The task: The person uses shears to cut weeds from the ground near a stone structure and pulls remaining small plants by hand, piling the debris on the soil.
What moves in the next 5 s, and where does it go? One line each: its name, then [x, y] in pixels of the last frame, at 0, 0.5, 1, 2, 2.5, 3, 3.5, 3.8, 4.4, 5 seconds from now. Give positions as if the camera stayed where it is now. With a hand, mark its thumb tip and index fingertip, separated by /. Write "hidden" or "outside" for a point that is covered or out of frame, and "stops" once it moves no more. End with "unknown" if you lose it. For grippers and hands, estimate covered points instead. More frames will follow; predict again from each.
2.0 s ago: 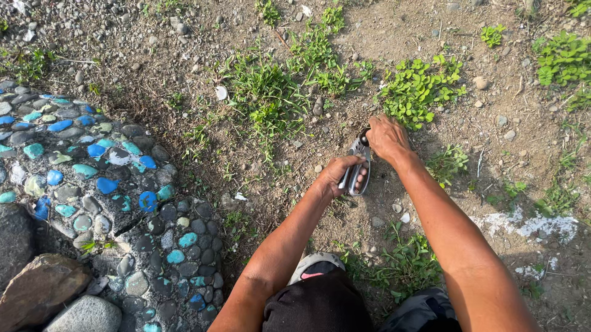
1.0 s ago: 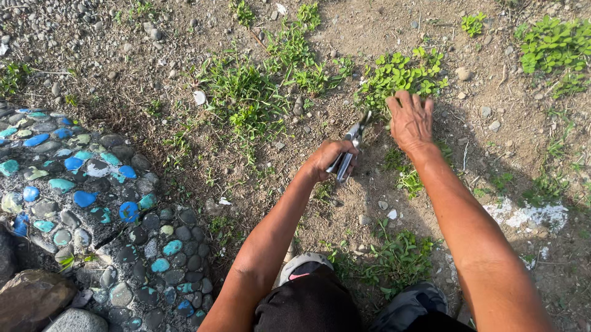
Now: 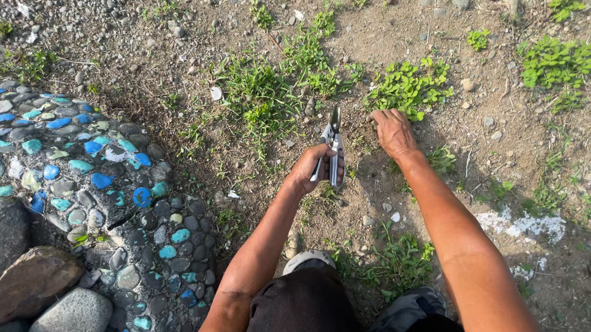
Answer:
silver pruning shears: [331, 146] [336, 150] [362, 152] [336, 170] [368, 202] [362, 229] [352, 153] [343, 154] [333, 161] [349, 184]
left hand: [332, 152]/[342, 154] [333, 156]/[344, 162] [358, 151]/[368, 161] [337, 190]/[325, 190] [358, 231]/[342, 203] [358, 245]/[345, 237] [347, 166]/[333, 158] [337, 170]/[330, 175] [335, 176]/[332, 180] [350, 192]/[350, 200]
right hand: [380, 124]/[372, 117] [379, 132]/[370, 120] [391, 118]/[388, 121] [454, 156]/[432, 150] [535, 256]/[527, 237] [484, 248]/[484, 230] [416, 201]/[407, 178] [387, 172]/[403, 160] [391, 174]/[388, 163] [390, 158]/[385, 154]

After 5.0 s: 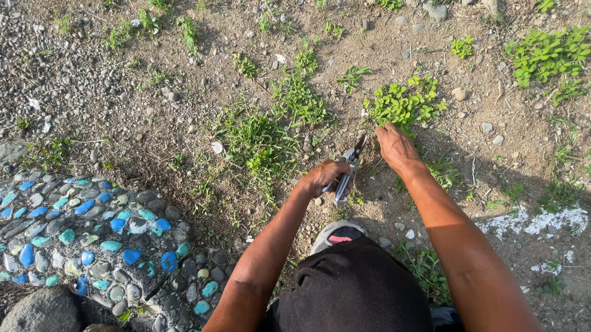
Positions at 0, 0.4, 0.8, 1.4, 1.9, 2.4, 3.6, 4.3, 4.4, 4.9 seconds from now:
silver pruning shears: [348, 164] [356, 166] [359, 165] [351, 142] [347, 152] [348, 161] [363, 163] [384, 171] [385, 170] [372, 162]
left hand: [350, 171]/[351, 179] [353, 170]/[360, 179] [356, 167]/[364, 176] [359, 149]/[353, 155] [348, 161]/[346, 166] [353, 170]/[350, 174] [367, 175]/[363, 176] [385, 182]/[384, 185] [387, 178]/[386, 182] [373, 174]/[368, 177]
right hand: [387, 136]/[383, 133] [388, 140]/[383, 135] [381, 135]/[384, 134] [391, 146]/[384, 133] [391, 139]/[398, 123] [390, 134]/[385, 124] [400, 147]/[416, 140] [431, 124]/[425, 131] [426, 123]/[420, 132] [425, 141]/[426, 123]

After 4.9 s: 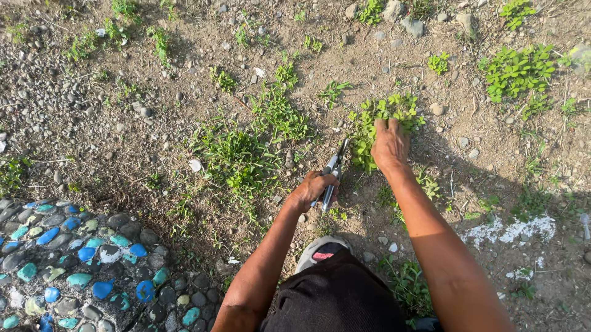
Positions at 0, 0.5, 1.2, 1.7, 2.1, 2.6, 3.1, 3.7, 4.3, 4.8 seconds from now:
silver pruning shears: [333, 170] [324, 167] [325, 170] [325, 171] [333, 171] [330, 170] [350, 169] [356, 167] [356, 163] [359, 163]
round-leaved green weed clump: [384, 120] [384, 120] [388, 120] [391, 130] [388, 128] [386, 129] [389, 129] stops
small gray stone: hidden [329, 88] [302, 98] stops
left hand: [336, 181]/[333, 184] [327, 176]/[327, 185] [328, 179]/[328, 188] [328, 181]/[322, 180] [336, 181]/[336, 187] [334, 179]/[333, 185] [348, 179]/[352, 186] [343, 174]/[364, 180] [345, 165]/[366, 172] [364, 167]/[362, 173]
right hand: [382, 142]/[379, 125] [344, 122]/[347, 105] [369, 133]/[361, 117] [369, 130]/[373, 132] [372, 131]/[382, 123] [368, 129]/[376, 137] [379, 135]/[386, 134] [379, 140]/[384, 134] [383, 144]/[381, 132] [392, 138]/[386, 129]

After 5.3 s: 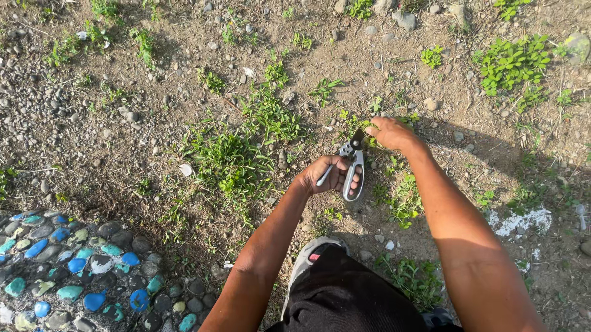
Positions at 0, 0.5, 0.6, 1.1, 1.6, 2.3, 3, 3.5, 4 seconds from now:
silver pruning shears: [351, 160] [337, 163] [335, 160] [344, 164] [298, 155] [460, 184] [459, 209] [575, 212] outside
round-leaved green weed clump: [374, 125] [363, 130] [362, 130] [366, 131] [382, 136] hidden hidden hidden hidden
left hand: [345, 166]/[359, 171] [338, 160]/[343, 170] [339, 160]/[341, 170] [337, 168]/[351, 175] [306, 170]/[317, 167] [444, 208]/[436, 203] [444, 229]/[428, 220] [548, 233]/[517, 210] outside/[576, 214]
right hand: [366, 127]/[373, 126] [368, 136]/[359, 130] [369, 135]/[360, 129] [371, 136]/[367, 129] [380, 145]/[386, 137] [375, 229]/[383, 206] [476, 204]/[479, 195] [478, 196]/[486, 196] [481, 198]/[479, 198]

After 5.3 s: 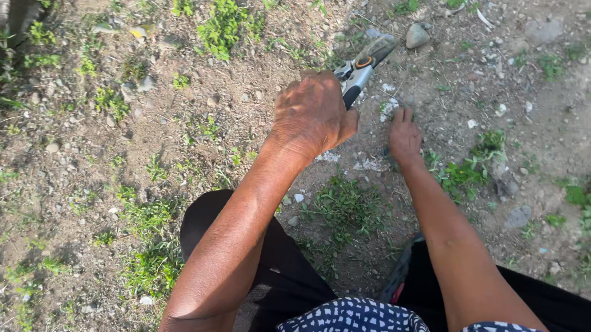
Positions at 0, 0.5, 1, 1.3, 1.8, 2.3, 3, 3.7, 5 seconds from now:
silver pruning shears: [358, 72] [411, 73] [410, 76] [397, 67] [385, 62] [388, 176] [394, 161] [499, 43] [390, 8]
rusty knife with blue-green wrapped handle: [412, 172] [412, 172] [412, 172] [412, 172] [412, 172] hidden hidden [549, 70] [386, 13]
left hand: [350, 113]/[322, 94] [404, 111]/[378, 97] [398, 115]/[372, 102] [388, 116]/[362, 100] [363, 102]/[349, 92] [367, 188]/[381, 166] [379, 169]/[384, 153] [487, 41]/[490, 30] [365, 35]/[364, 17]
right hand: [393, 127]/[399, 117] [395, 126]/[397, 112] [397, 130]/[399, 128] [379, 149]/[383, 146] [426, 176]/[409, 149] [473, 231]/[471, 221] [555, 240]/[565, 230] [518, 178]/[516, 163] [556, 71]/[556, 67]

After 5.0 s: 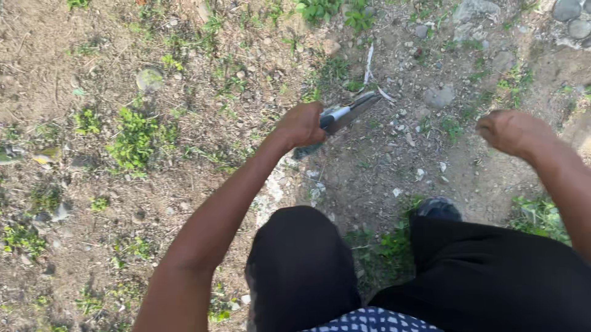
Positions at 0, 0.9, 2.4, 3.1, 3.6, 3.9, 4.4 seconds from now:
silver pruning shears: [337, 113] [367, 143] [471, 67] [476, 75] [486, 75] [491, 74] [492, 77]
rusty knife with blue-green wrapped handle: [336, 126] [382, 148] [421, 149] stops
left hand: [322, 136]/[318, 122] [356, 148]/[353, 145] [440, 84]/[437, 70] [451, 90]/[446, 72] [467, 99]/[455, 72] [463, 96]/[458, 74] [465, 92]/[458, 73]
right hand: [481, 132]/[480, 127] [451, 130]/[453, 135] [455, 134]/[459, 129] [432, 125]/[433, 127] [431, 128]/[426, 118] [436, 117]/[436, 114] [429, 127]/[438, 123]

